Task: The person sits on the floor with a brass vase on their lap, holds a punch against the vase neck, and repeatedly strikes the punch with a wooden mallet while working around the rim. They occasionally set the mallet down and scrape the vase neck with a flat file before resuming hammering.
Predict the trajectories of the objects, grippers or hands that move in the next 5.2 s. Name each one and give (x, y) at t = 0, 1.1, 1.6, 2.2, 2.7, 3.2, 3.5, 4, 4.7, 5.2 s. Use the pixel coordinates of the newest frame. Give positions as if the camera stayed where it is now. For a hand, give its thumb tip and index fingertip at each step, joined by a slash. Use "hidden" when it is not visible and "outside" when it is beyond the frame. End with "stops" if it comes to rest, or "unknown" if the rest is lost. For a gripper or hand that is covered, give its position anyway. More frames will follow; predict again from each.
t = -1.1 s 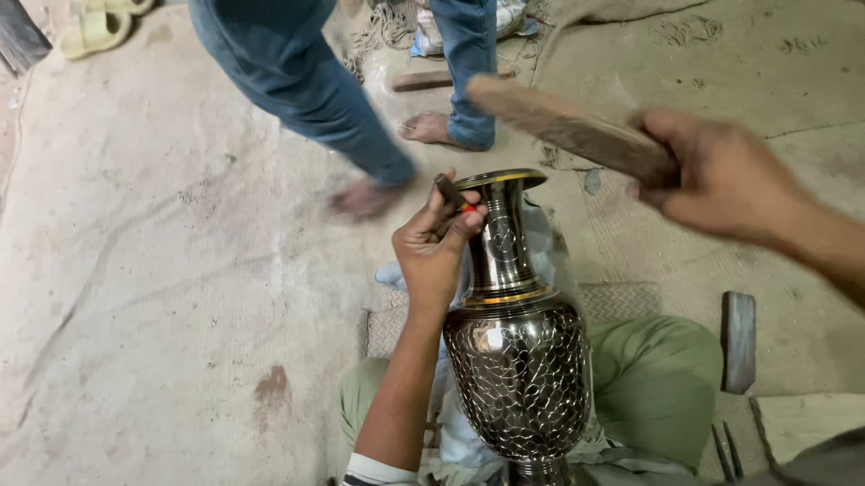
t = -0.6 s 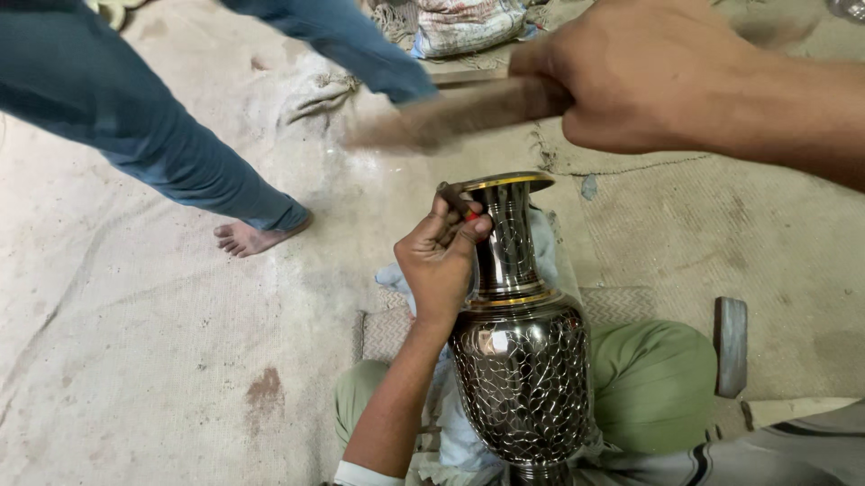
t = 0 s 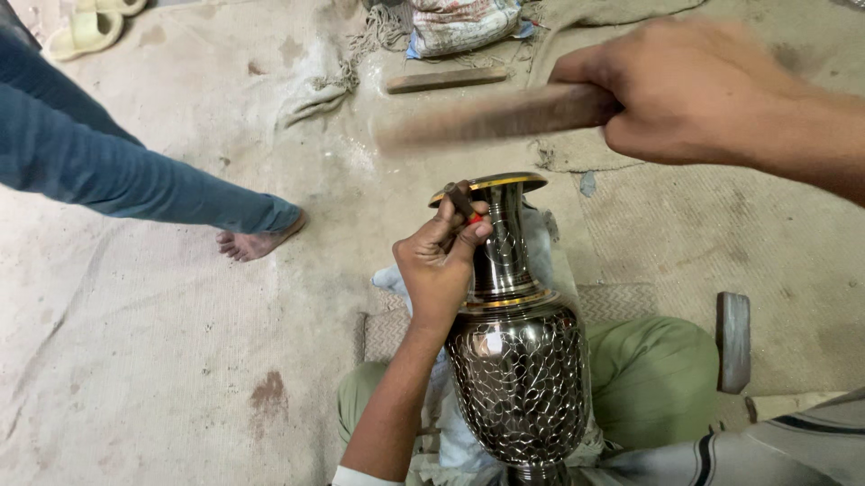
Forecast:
wooden mallet stick: (503, 116) (728, 214) (686, 167) (528, 135) (507, 80) (539, 114) (587, 198) (774, 304) (734, 226) (635, 210)
metal punch with red band: (465, 207) (533, 234) (477, 208) (478, 207) (472, 214) (484, 218) (513, 228) (529, 258) (538, 242) (483, 224)
left hand: (480, 219)/(470, 192) (505, 240)/(545, 219) (491, 222)/(479, 184) (486, 220)/(477, 192) (487, 229)/(467, 194) (489, 228)/(491, 205) (506, 237)/(523, 216) (487, 258)/(538, 248) (517, 258)/(547, 239) (493, 243)/(487, 197)
right hand: (624, 116)/(584, 104) (666, 248)/(675, 229) (691, 226)/(698, 209) (624, 112)/(602, 99) (611, 109)/(570, 71) (636, 153)/(604, 128) (657, 213)/(637, 181) (659, 277)/(667, 250) (633, 275)/(651, 252) (636, 257)/(637, 245)

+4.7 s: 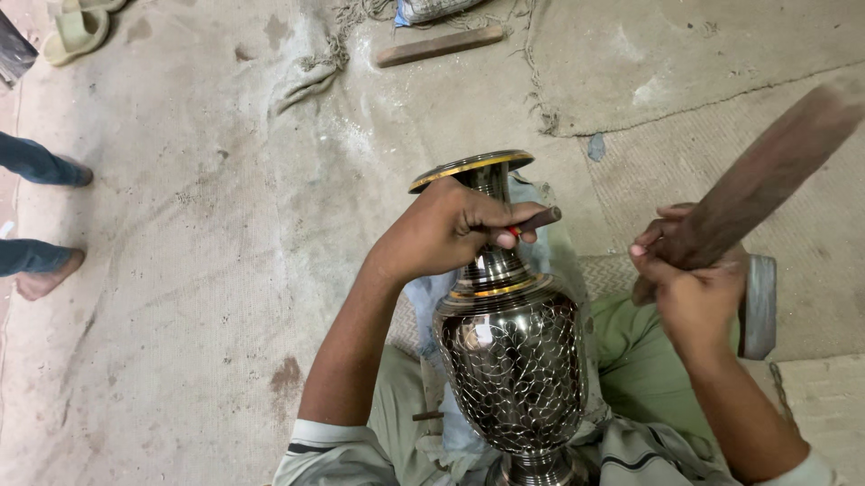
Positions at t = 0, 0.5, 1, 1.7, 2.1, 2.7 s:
wooden mallet stick: (750, 189) (640, 177) (521, 74) (612, 245) (615, 224) (588, 271)
metal punch with red band: (531, 223) (472, 207) (459, 210) (512, 227) (449, 209) (389, 240)
left hand: (511, 240)/(540, 218) (485, 226)/(474, 179) (468, 225)/(458, 187) (497, 241)/(534, 208) (461, 228)/(459, 196) (401, 242)/(375, 217)
right hand: (640, 248)/(658, 222) (643, 228)/(643, 215) (633, 140)/(582, 119) (629, 258)/(642, 248) (587, 290)/(592, 261) (565, 329)/(556, 283)

